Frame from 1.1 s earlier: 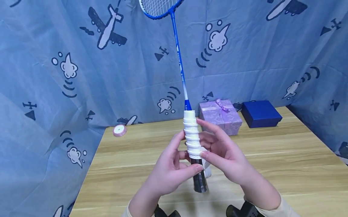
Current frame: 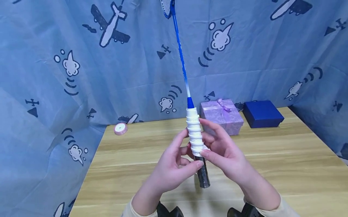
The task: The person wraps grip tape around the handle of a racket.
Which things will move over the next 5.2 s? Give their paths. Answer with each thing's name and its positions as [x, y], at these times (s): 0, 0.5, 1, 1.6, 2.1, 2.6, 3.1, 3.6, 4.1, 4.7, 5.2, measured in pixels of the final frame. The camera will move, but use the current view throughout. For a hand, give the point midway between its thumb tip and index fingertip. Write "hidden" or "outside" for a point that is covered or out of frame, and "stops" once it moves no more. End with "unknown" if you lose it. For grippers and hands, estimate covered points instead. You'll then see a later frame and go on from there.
left hand: [205, 145] [206, 146] [206, 148] [206, 146] [206, 148] [208, 151] [207, 145] [208, 147] [208, 150] [209, 154] [209, 149]

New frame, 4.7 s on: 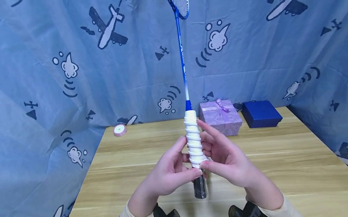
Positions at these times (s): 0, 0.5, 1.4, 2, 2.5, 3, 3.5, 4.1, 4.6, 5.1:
blue badminton racket: [188, 105] [189, 103] [186, 100] [182, 101] [184, 100] stops
left hand: [207, 154] [206, 149] [206, 147] [205, 149] [205, 147] [205, 145] [204, 147] [204, 145] [205, 146] [207, 147]

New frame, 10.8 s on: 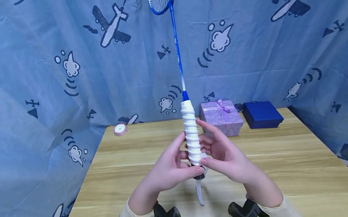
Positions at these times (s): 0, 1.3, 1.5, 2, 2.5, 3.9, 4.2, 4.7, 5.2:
blue badminton racket: [185, 95] [183, 95] [184, 95] [181, 98] [178, 100] [178, 100] [178, 101] [173, 101] [171, 101]
white grip tape: [191, 134] [191, 134] [191, 134] [189, 134] [185, 136] [184, 140] [183, 140] stops
left hand: [206, 150] [206, 151] [204, 148] [192, 135] [190, 135] [191, 135] [192, 135] [190, 134] [188, 134]
right hand: [204, 140] [203, 142] [203, 142] [197, 142] [194, 145] [194, 150] stops

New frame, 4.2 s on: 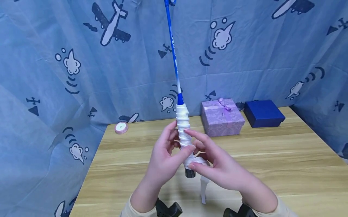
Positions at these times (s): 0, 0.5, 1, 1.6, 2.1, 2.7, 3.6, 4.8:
blue badminton racket: [180, 98] [175, 98] [172, 98] [176, 97] [172, 94] [175, 96] [167, 98] [169, 95]

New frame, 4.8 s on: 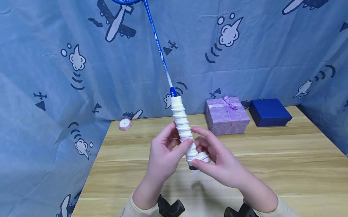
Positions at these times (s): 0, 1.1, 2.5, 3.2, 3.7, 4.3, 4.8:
blue badminton racket: [173, 92] [169, 92] [174, 88] [175, 86] [168, 85] [166, 84] [164, 86]
left hand: [194, 130] [194, 134] [192, 131] [188, 127] [186, 126] [188, 127] [189, 129]

